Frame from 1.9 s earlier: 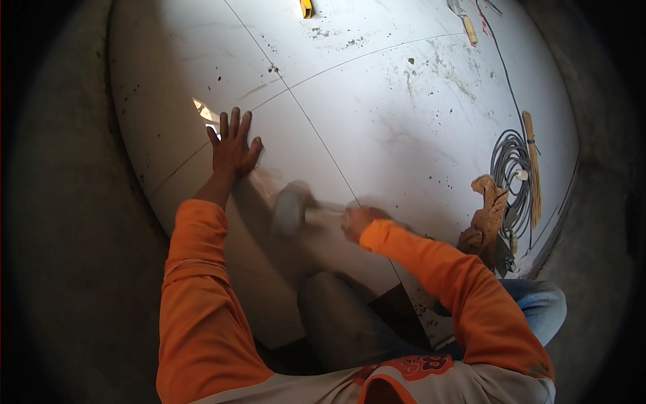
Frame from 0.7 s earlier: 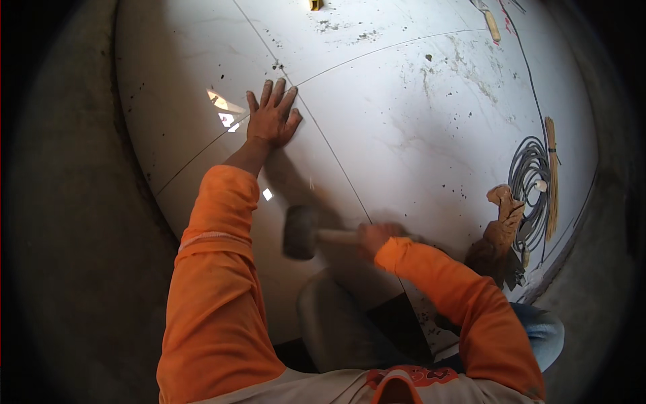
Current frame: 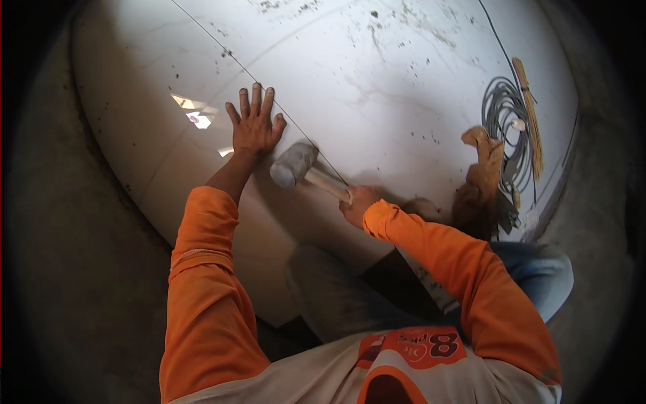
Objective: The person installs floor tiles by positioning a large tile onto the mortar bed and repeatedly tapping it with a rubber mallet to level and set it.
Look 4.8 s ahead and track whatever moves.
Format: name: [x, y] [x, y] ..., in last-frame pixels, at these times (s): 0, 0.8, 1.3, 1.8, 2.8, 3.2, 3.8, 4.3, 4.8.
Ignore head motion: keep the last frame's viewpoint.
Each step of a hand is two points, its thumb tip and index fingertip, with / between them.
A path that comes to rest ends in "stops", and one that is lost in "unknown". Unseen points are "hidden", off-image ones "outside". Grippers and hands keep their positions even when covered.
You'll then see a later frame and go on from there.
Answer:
rubber mallet with wooden handle: [311, 175] [466, 139] [453, 160] [450, 167] [403, 151] [390, 145] [396, 143] [347, 141] [238, 201]
left hand: [279, 117]/[270, 89] [387, 234]/[369, 216] [403, 279]/[404, 257] [378, 264]/[385, 236] [286, 100]/[263, 83] [242, 99]/[216, 90] [158, 183]/[139, 191] [167, 180]/[145, 186] [181, 182]/[157, 172]
right hand: [340, 205]/[347, 203] [455, 155]/[449, 160] [440, 167]/[440, 178] [438, 178]/[440, 186] [407, 189]/[411, 194] [393, 178]/[399, 186] [397, 177]/[403, 186] [361, 169]/[373, 170] [265, 204]/[283, 187]

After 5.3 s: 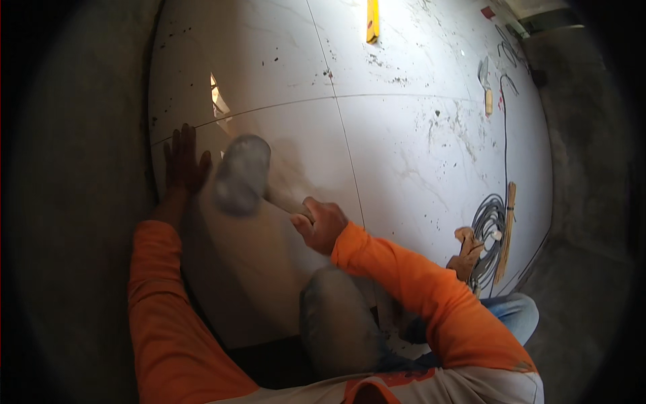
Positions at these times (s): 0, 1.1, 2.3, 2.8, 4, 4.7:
rubber mallet with wooden handle: [268, 193] [324, 156] [323, 165] [335, 191] [368, 163] [360, 162]
right hand: [297, 213]/[313, 210] [330, 183]/[332, 204] [331, 198]/[336, 214] [336, 211]/[345, 212] [358, 183]/[350, 203] [360, 185]/[354, 193]

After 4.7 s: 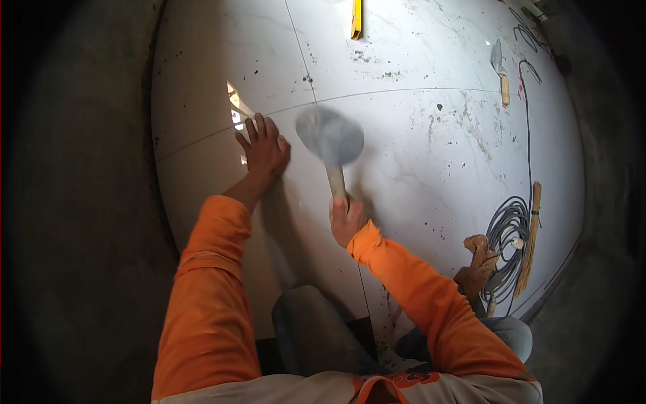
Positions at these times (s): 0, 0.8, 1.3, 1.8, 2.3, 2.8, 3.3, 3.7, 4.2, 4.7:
rubber mallet with wooden handle: [334, 170] [315, 186] [300, 210] [267, 243] [253, 276] [265, 264] [289, 197] [250, 240] [175, 320] [207, 274]
left hand: [278, 140]/[267, 118] [293, 137]/[298, 113] [289, 140]/[300, 117] [287, 140]/[296, 116] [295, 147]/[312, 122] [304, 137]/[320, 109] [311, 141]/[323, 114] unknown
right hand: [330, 195]/[333, 202] [329, 217]/[342, 226] [326, 231]/[342, 230] [300, 251]/[317, 240] [288, 267]/[299, 252] [305, 265]/[319, 252] [306, 225]/[321, 227] [306, 257]/[319, 256] [294, 286]/[307, 283] [295, 275]/[308, 273]

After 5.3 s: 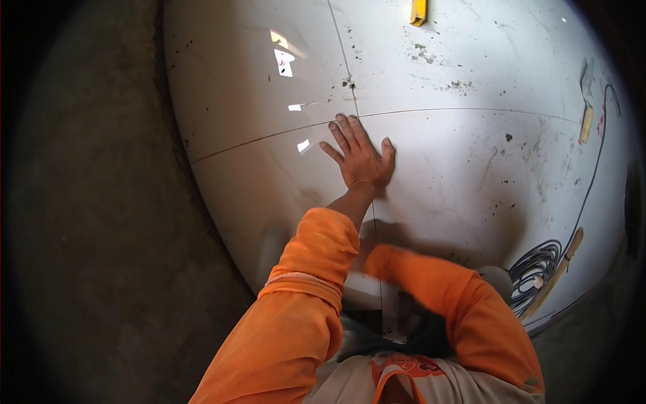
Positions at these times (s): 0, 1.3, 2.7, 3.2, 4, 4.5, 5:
rubber mallet with wooden handle: [278, 252] [250, 248] [488, 186] stops
right hand: [329, 272]/[344, 264] [310, 266]/[325, 256] [472, 221]/[469, 228] [472, 221]/[468, 227] [471, 224]/[471, 230] [472, 223]/[472, 223] [470, 214]/[470, 216]

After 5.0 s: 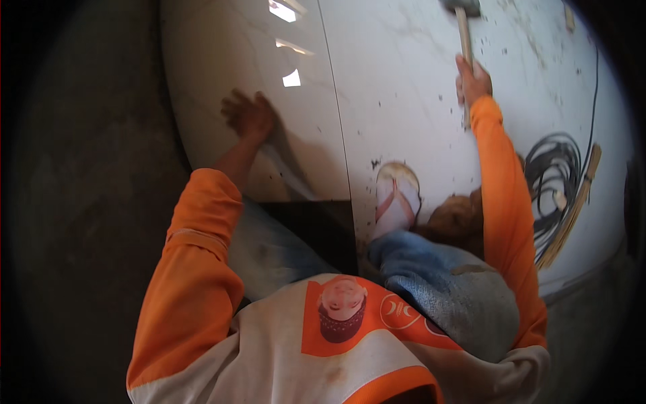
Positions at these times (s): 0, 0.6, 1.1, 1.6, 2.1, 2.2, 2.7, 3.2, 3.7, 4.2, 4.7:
rubber mallet with wooden handle: [462, 22] [463, 35] outside [296, 2] [296, 29] [302, 50] [235, 2] outside outside [318, 13] [329, 42]
left hand: [259, 94]/[232, 92] [358, 218]/[356, 191] [246, 105]/[224, 100] [218, 167]/[202, 176] [225, 179]/[215, 187] [235, 172]/[223, 180] [245, 106]/[219, 99] unknown
right hand: [455, 54]/[458, 68] [453, 62]/[457, 74] [391, 14]/[393, 24] [311, 18]/[328, 18] [298, 56]/[317, 52] [296, 82]/[315, 82] [230, 33]/[250, 56] [288, 16]/[297, 39] [297, 11]/[298, 44] [301, 42]/[301, 69] [299, 61]/[308, 87]

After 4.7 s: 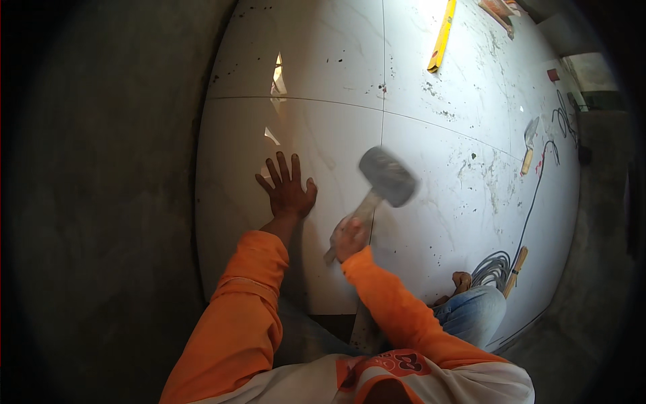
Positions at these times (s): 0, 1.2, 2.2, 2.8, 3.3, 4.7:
rubber mallet with wooden handle: [373, 200] [352, 180] [346, 166] [344, 181] [336, 177] [327, 188]
right hand: [352, 213]/[340, 227] [348, 202]/[338, 220] [339, 195]/[329, 212] [341, 203]/[344, 222] [332, 205]/[331, 222] [327, 213]/[323, 229]

